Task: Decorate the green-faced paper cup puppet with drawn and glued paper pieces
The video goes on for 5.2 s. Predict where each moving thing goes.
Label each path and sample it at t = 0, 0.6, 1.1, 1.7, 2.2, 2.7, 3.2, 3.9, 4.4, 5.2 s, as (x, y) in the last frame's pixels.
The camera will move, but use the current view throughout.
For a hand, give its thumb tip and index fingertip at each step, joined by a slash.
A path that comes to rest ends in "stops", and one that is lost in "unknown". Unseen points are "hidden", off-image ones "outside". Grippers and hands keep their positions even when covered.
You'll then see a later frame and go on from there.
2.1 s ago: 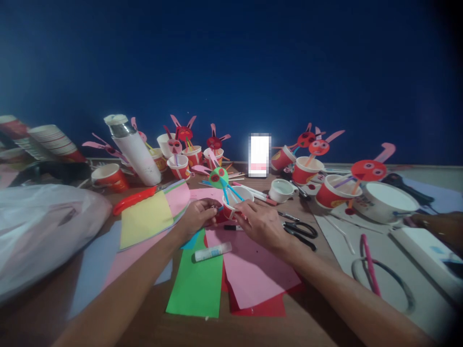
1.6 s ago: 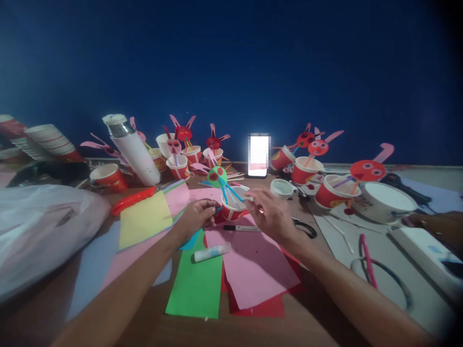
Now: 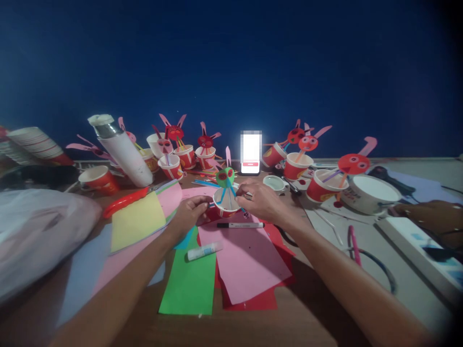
green-faced paper cup puppet: (227, 202) (224, 203) (221, 203) (220, 201) (220, 201) (220, 201) (223, 202) (218, 201) (213, 202) (219, 205)
small pink paper cutout with dark dots: hidden hidden hidden (200, 217) (205, 225) (217, 212) (222, 240) (220, 245) stops
left hand: (210, 205)/(213, 201) (212, 204)/(213, 199) (207, 202)/(209, 198) (198, 206)/(202, 201) (209, 234)/(214, 215) (200, 223)/(204, 212) (206, 212)/(208, 207) (207, 207)/(205, 206) (202, 210)/(199, 208) (206, 213)/(203, 211)
right hand: (241, 197)/(237, 199) (235, 196)/(234, 195) (231, 195)/(232, 192) (237, 199)/(233, 200) (216, 225)/(211, 229) (226, 210)/(224, 216) (229, 235)/(230, 240) (221, 237)/(230, 242) (227, 233)/(232, 237) (221, 224)/(221, 192)

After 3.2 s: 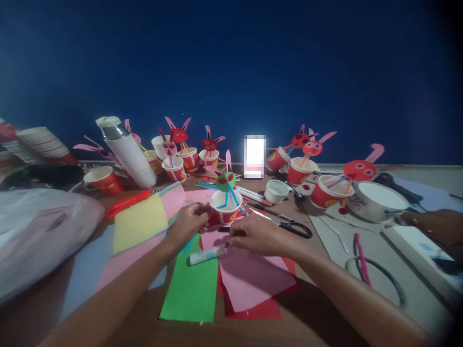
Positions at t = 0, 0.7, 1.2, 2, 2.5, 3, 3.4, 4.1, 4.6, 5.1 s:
green-faced paper cup puppet: (226, 205) (222, 204) (216, 206) (223, 209) (222, 209) (223, 209) (222, 211) (213, 225) (210, 234) (213, 232)
left hand: (209, 216)/(211, 210) (210, 210)/(208, 209) (205, 213)/(202, 211) (209, 217)/(207, 214) (210, 217)/(207, 216) (206, 216)/(203, 214) (204, 216)/(203, 202) (213, 222)/(212, 222) (210, 224)/(214, 228) (212, 228)/(213, 228)
right hand: (232, 240)/(233, 245) (224, 242)/(232, 246) (230, 237)/(235, 242) (224, 228)/(225, 196) (225, 226)/(223, 198) (225, 224)/(222, 200) (223, 227)/(223, 201) (217, 246)/(217, 219) (218, 249)/(214, 227) (218, 249)/(216, 227)

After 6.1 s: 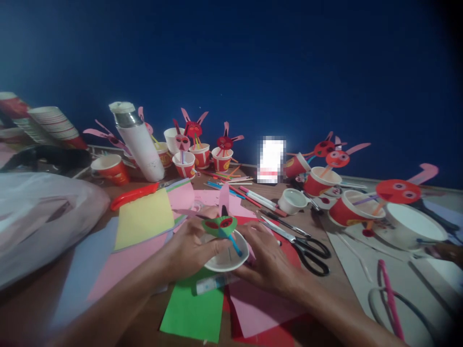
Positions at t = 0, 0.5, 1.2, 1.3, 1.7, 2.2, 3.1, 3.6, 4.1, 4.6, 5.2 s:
green-faced paper cup puppet: (227, 250) (223, 247) (233, 221) (236, 218) (237, 218) (238, 217) (246, 215) (241, 217) (242, 214) (241, 217) (233, 229)
left hand: (231, 238)/(234, 237) (229, 241)/(233, 239) (211, 212)/(218, 208) (214, 217)/(218, 215) (220, 222)/(219, 222) (220, 221)/(218, 222) (217, 222)/(210, 219) (221, 229)/(218, 222) (213, 225)/(217, 219) (217, 221)/(217, 212) (230, 222)/(233, 219)
right hand: (231, 262)/(228, 234) (228, 264)/(222, 234) (239, 239)/(239, 215) (242, 233)/(243, 206) (241, 236)/(244, 207) (243, 231)/(245, 206) (253, 228)/(248, 205) (250, 234)/(245, 208) (249, 234)/(247, 206) (244, 234)/(245, 214) (238, 246)/(238, 230)

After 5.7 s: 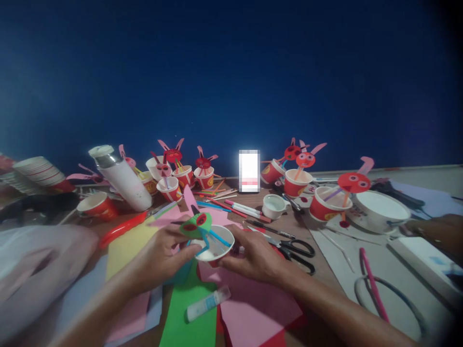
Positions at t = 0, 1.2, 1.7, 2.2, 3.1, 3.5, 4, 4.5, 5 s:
green-faced paper cup puppet: (213, 244) (210, 256) (208, 255) (212, 248) (211, 251) (211, 250) (209, 253) (206, 253) (211, 253)
left hand: (199, 245)/(206, 244) (204, 242)/(196, 257) (206, 249)/(209, 258) (204, 246)/(204, 243) (199, 243)/(196, 253) (204, 245)/(204, 237) (214, 234)/(211, 239) (211, 237)/(210, 240) (219, 236)/(222, 229)
right hand: (219, 263)/(221, 245) (220, 265)/(221, 252) (219, 268)/(217, 253) (218, 262)/(221, 250) (215, 265)/(221, 250) (217, 263)/(221, 246) (216, 267)/(216, 244) (218, 264)/(217, 247) (216, 270)/(214, 239)

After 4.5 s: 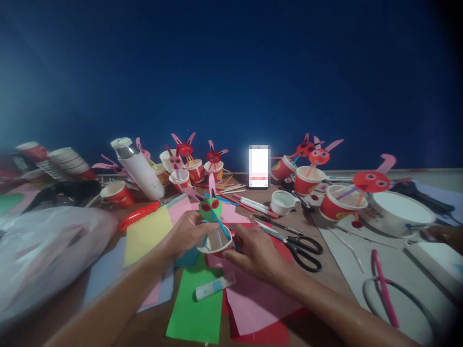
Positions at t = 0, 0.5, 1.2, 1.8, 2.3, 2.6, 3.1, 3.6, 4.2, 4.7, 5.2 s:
green-faced paper cup puppet: (215, 240) (219, 240) (231, 220) (230, 223) (231, 223) (230, 222) (228, 223) (230, 223) (220, 220) stops
left hand: (220, 225)/(219, 228) (228, 224)/(230, 219) (215, 229)/(219, 221) (215, 228)/(218, 228) (217, 233)/(219, 233) (215, 234)/(218, 229) (217, 230)/(219, 227) (216, 232)/(222, 223) (207, 225)/(209, 219) (206, 229)/(211, 227) (210, 231)/(210, 214)
right hand: (225, 251)/(225, 236) (224, 256)/(223, 228) (232, 232)/(234, 210) (230, 231)/(232, 209) (233, 231)/(235, 206) (231, 232)/(234, 205) (230, 235)/(232, 212) (231, 233)/(234, 209) (235, 232)/(238, 235) (233, 231)/(236, 233) (234, 229)/(236, 230)

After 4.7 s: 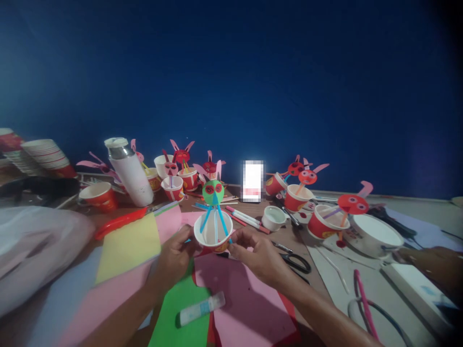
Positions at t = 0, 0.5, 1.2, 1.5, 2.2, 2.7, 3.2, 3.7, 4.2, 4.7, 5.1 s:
left hand: (198, 242)/(203, 239) (203, 245)/(204, 226) (201, 241)/(201, 239) (201, 242)/(202, 238) (199, 243)/(202, 238) (201, 244)/(205, 236) (195, 247)/(207, 234) (202, 243)/(210, 228) (199, 243)/(206, 225) (195, 242)/(204, 225) (194, 236)/(200, 228)

